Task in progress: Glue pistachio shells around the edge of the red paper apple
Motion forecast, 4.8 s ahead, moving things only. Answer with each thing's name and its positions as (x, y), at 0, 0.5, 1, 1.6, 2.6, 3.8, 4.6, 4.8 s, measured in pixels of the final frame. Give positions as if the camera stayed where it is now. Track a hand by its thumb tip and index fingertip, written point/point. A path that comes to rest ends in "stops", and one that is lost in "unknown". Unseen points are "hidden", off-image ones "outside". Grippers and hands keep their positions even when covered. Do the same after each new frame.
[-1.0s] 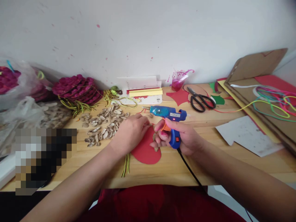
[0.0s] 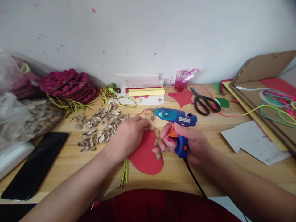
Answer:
blue hot glue gun: (177, 118) (181, 113) (177, 113) (185, 114) (185, 123) stops
tan nut shell: (152, 128) (152, 128) (153, 129) (153, 122) (143, 113) stops
left hand: (146, 126)/(150, 126) (149, 126)/(153, 127) (150, 128)/(151, 130) (153, 126)/(151, 125) (145, 117)/(143, 118) (147, 120)/(145, 122) stops
right hand: (173, 123)/(165, 137) (174, 115)/(167, 125) (166, 123)/(172, 128) (176, 123)/(170, 124) (175, 131)/(173, 139) (173, 130)/(176, 141) (174, 128)/(176, 138) (174, 128)/(175, 137)

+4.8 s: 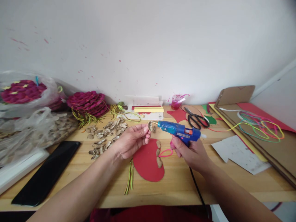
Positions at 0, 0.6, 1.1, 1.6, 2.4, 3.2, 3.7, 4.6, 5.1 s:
tan nut shell: (150, 126) (150, 125) (148, 125) (146, 122) (146, 122) (145, 122) (146, 123) (146, 123) (149, 125)
left hand: (151, 130)/(149, 131) (151, 129)/(149, 131) (149, 127)/(147, 129) (147, 126)/(144, 126) (147, 125)/(143, 127) (146, 125)/(143, 127) (147, 126)/(144, 128) (147, 127)/(145, 128) (150, 128)/(147, 129)

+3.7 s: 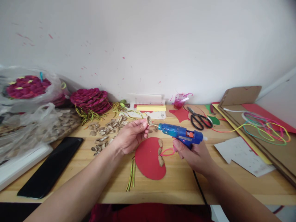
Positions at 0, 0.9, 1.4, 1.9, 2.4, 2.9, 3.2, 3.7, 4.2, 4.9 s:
blue hot glue gun: (181, 134) (182, 132) (185, 128) (181, 126) (182, 132) (182, 132) (181, 132) (182, 132) (177, 127) (175, 129)
tan nut shell: (149, 121) (149, 121) (152, 124) (157, 134) (151, 125) (152, 126) (152, 126) (152, 126) (156, 137) (157, 138)
left hand: (150, 124)/(147, 126) (150, 125)/(147, 126) (153, 126)/(150, 127) (156, 135)/(155, 134) (153, 127)/(150, 130) (154, 128)/(150, 130) (154, 128)/(151, 130) (153, 128)/(150, 129) (154, 136)/(156, 136) (151, 140)/(154, 140)
right hand: (173, 140)/(177, 148) (174, 138)/(176, 146) (177, 133)/(175, 140) (176, 128)/(174, 139) (176, 137)/(175, 147) (175, 137)/(175, 146) (175, 138)/(175, 146) (175, 137)/(175, 147) (172, 130)/(172, 141) (164, 135)/(166, 137)

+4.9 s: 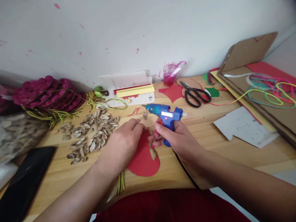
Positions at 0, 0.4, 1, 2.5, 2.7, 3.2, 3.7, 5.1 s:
blue hot glue gun: (165, 113) (165, 114) (165, 114) (164, 114) (165, 114) (165, 114) (165, 114) (169, 105)
left hand: (138, 132)/(143, 130) (138, 131)/(143, 130) (138, 132)/(143, 130) (136, 127)/(140, 129) (136, 128)/(140, 125) (134, 134)/(145, 126) (135, 139)/(146, 130) (143, 138)/(144, 134)
right hand: (151, 124)/(155, 126) (151, 124)/(155, 126) (151, 124)/(155, 125) (152, 123)/(155, 127) (152, 123)/(155, 127) (152, 123)/(154, 126) (152, 124)/(155, 125) (156, 114)/(160, 116)

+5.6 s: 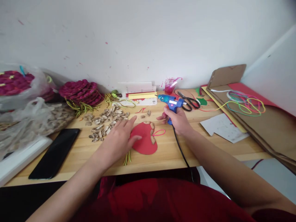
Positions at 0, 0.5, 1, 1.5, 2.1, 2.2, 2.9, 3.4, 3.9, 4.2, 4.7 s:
blue hot glue gun: (171, 102) (169, 104) (171, 102) (171, 103) (171, 102) (172, 102) (171, 102) (170, 103) (168, 104) (167, 106) (165, 107)
tan nut shell: (143, 117) (143, 117) (143, 117) (143, 117) (143, 117) (143, 117) (143, 117) (143, 117) (143, 117) (143, 116) (145, 129)
left hand: (137, 134)/(136, 117) (136, 141)/(135, 122) (133, 132)/(140, 123) (117, 135)/(119, 135) (117, 127)/(116, 130) (117, 127)/(119, 126) (123, 125)/(127, 123) (132, 117)/(135, 118) (134, 115)/(137, 114) (140, 116)/(142, 117) (142, 129)/(142, 129)
right hand: (162, 107)/(164, 109) (161, 108)/(163, 109) (162, 107)/(165, 109) (162, 106)/(165, 109) (162, 106)/(165, 108) (161, 106)/(165, 108) (162, 107)/(164, 111) (161, 108)/(164, 111) (159, 109)/(163, 112) (160, 111)/(164, 114) (159, 113)/(162, 116)

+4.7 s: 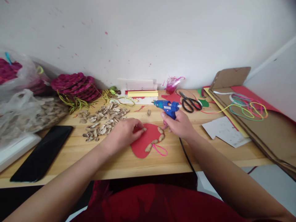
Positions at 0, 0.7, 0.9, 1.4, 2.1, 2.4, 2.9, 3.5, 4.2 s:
blue hot glue gun: (167, 107) (173, 103) (173, 102) (170, 105) (174, 105) (174, 108) (171, 114) stops
tan nut shell: (144, 129) (145, 128) (145, 128) (145, 128) (141, 106) (138, 103) (140, 105) stops
left hand: (141, 130)/(141, 129) (141, 125)/(144, 126) (142, 123)/(143, 126) (144, 127)/(143, 129) (143, 109)/(141, 112) (140, 106)/(138, 110) stops
right hand: (160, 113)/(163, 117) (163, 107)/(166, 112) (163, 108)/(165, 113) (161, 109)/(163, 114) (165, 111)/(163, 115) (166, 115)/(161, 119) (163, 119)/(161, 126) stops

